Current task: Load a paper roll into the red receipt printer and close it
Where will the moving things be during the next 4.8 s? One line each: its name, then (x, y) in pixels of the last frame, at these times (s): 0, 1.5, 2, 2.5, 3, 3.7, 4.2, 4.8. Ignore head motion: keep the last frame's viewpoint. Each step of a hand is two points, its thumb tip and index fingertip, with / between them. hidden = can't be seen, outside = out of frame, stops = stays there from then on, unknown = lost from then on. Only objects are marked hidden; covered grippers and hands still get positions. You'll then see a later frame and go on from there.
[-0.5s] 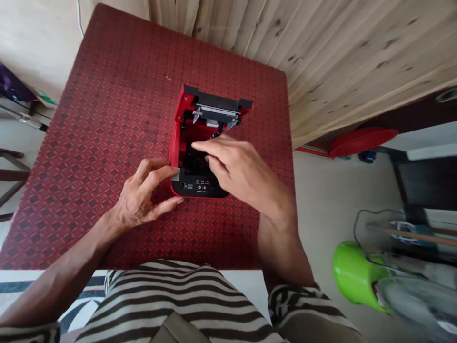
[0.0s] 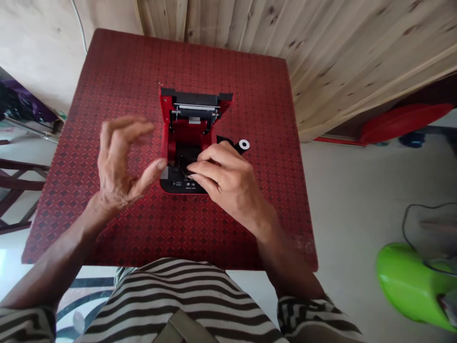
left hand: (170, 164)/(157, 124) (185, 201)/(188, 158) (174, 196)/(168, 168) (171, 195)/(167, 170) (172, 196)/(167, 170) (173, 197)/(165, 173) (170, 196)/(163, 173) (169, 195)/(163, 170)
right hand: (189, 170)/(186, 174) (193, 181)/(185, 167) (213, 190)/(217, 162) (215, 197)/(216, 164) (214, 195)/(217, 165) (215, 196)/(215, 166) (224, 190)/(221, 164) (186, 144)/(181, 151)

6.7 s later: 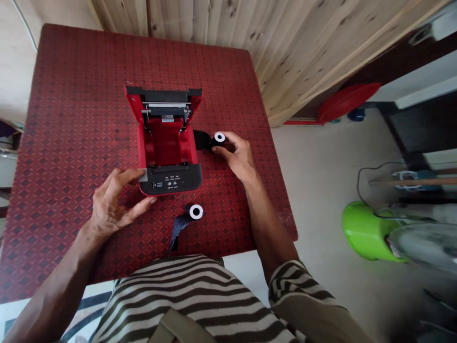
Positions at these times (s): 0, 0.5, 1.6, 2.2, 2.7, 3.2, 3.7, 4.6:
dark paper roll with white core: (218, 140) (214, 172) (155, 151) (158, 153) (161, 152) (163, 159) (164, 153) hidden
left hand: (155, 196)/(145, 171) (149, 214)/(125, 166) (142, 193)/(151, 183) (156, 182)/(162, 176) (149, 167)/(156, 167) (152, 164)/(158, 165) (145, 108)/(125, 48) (173, 197)/(168, 158)
right hand: (210, 147)/(212, 136) (204, 204)/(204, 168) (148, 157)/(160, 154) (166, 154)/(161, 152) (166, 148)/(162, 155) (160, 162)/(146, 157) (176, 168)/(164, 173) (183, 176)/(173, 174)

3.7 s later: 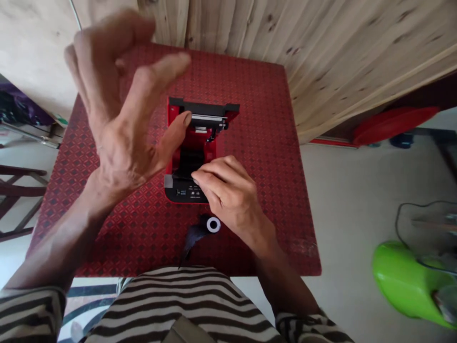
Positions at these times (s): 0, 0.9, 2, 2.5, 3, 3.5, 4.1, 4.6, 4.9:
red and black receipt printer: (194, 154) (196, 162) (194, 162) (194, 164) (194, 165) (195, 157) (196, 154) stops
dark paper roll with white core: (191, 160) hidden hidden hidden hidden (193, 160) (189, 157) (187, 159) (262, 142)
left hand: (187, 118)/(182, 61) (195, 206)/(196, 167) (173, 201)/(173, 181) (176, 201)/(172, 179) (177, 201)/(169, 181) (176, 201)/(167, 181) (172, 203)/(170, 180) stops
right hand: (202, 177)/(188, 180) (208, 186)/(197, 182) (222, 174)/(215, 184) (220, 174)/(215, 183) (220, 174)/(219, 187) (221, 174)/(215, 184) (195, 152)/(186, 155) (184, 160)/(183, 156) (245, 145)/(256, 140)

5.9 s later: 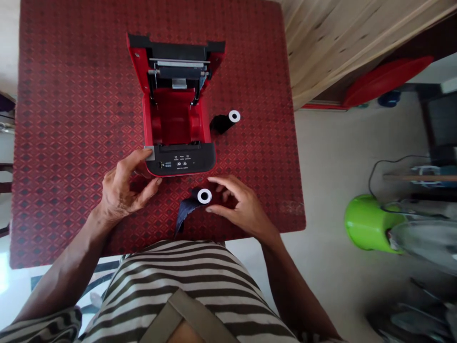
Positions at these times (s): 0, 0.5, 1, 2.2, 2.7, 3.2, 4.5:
red and black receipt printer: (178, 118) (178, 118) (178, 118) (178, 124) (180, 129) stops
dark paper roll with white core: (202, 196) (232, 171) (176, 130) (174, 132) hidden hidden hidden
left hand: (160, 179)/(148, 150) (160, 179)/(151, 151) (159, 181)/(151, 153) (176, 101)/(153, 19) (161, 150)/(173, 131) (163, 168)/(175, 130) (162, 179)/(153, 149)
right hand: (207, 205)/(208, 182) (218, 183)/(215, 163) (182, 133)/(180, 140) (183, 150)/(174, 160) (189, 163)/(176, 168) (186, 162)/(177, 161) (213, 170)/(204, 144)

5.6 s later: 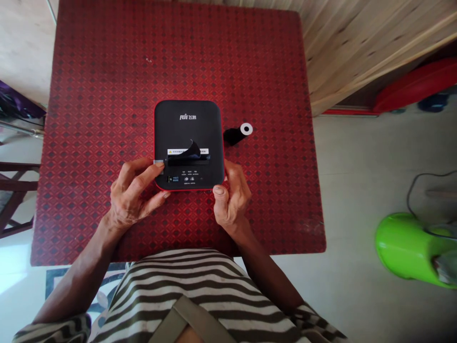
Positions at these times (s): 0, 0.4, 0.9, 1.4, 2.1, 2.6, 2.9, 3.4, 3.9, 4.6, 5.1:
red and black receipt printer: (189, 146) (189, 145) (190, 145) (190, 146) (191, 146) (186, 136) stops
dark paper roll with white core: hidden hidden hidden hidden hidden (183, 140) (180, 139) (178, 136) (254, 188) (234, 189) (234, 189)
dark paper roll with white core: (242, 131) (242, 131) (242, 131) (242, 131) (242, 131) (242, 131) (242, 131) (242, 131) (242, 131) (242, 131) (279, 174)
left hand: (170, 191)/(164, 164) (171, 190)/(162, 170) (171, 191)/(157, 172) (171, 191)/(161, 168) stops
right hand: (216, 186)/(212, 160) (215, 187)/(212, 160) (216, 188)/(212, 159) (216, 187)/(213, 160) (217, 187)/(212, 159) (224, 160)/(210, 143) (185, 132)/(179, 138) (182, 138)/(173, 139) (245, 195)/(252, 180) (240, 142)/(250, 122) (260, 187)/(236, 158)

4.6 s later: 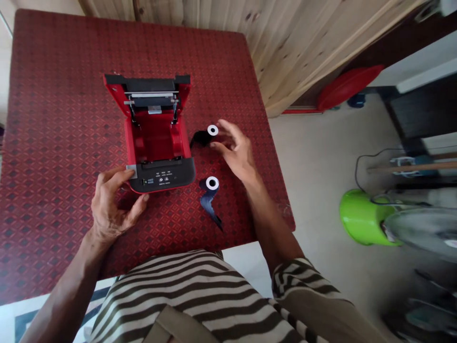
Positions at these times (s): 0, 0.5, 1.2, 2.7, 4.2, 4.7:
red and black receipt printer: (157, 141) (157, 141) (157, 141) (157, 141) (161, 150) (162, 150)
dark paper roll with white core: (210, 133) (218, 158) (158, 146) (146, 149) hidden hidden
left hand: (148, 194)/(132, 170) (148, 195)/(133, 171) (146, 196)/(136, 173) (107, 165)/(48, 102) (157, 205)/(155, 154) (146, 196)/(135, 168)
right hand: (210, 143)/(216, 125) (209, 171)/(194, 152) (172, 143)/(155, 149) (146, 166)/(139, 170) (153, 177)/(141, 174) (198, 153)/(190, 150)

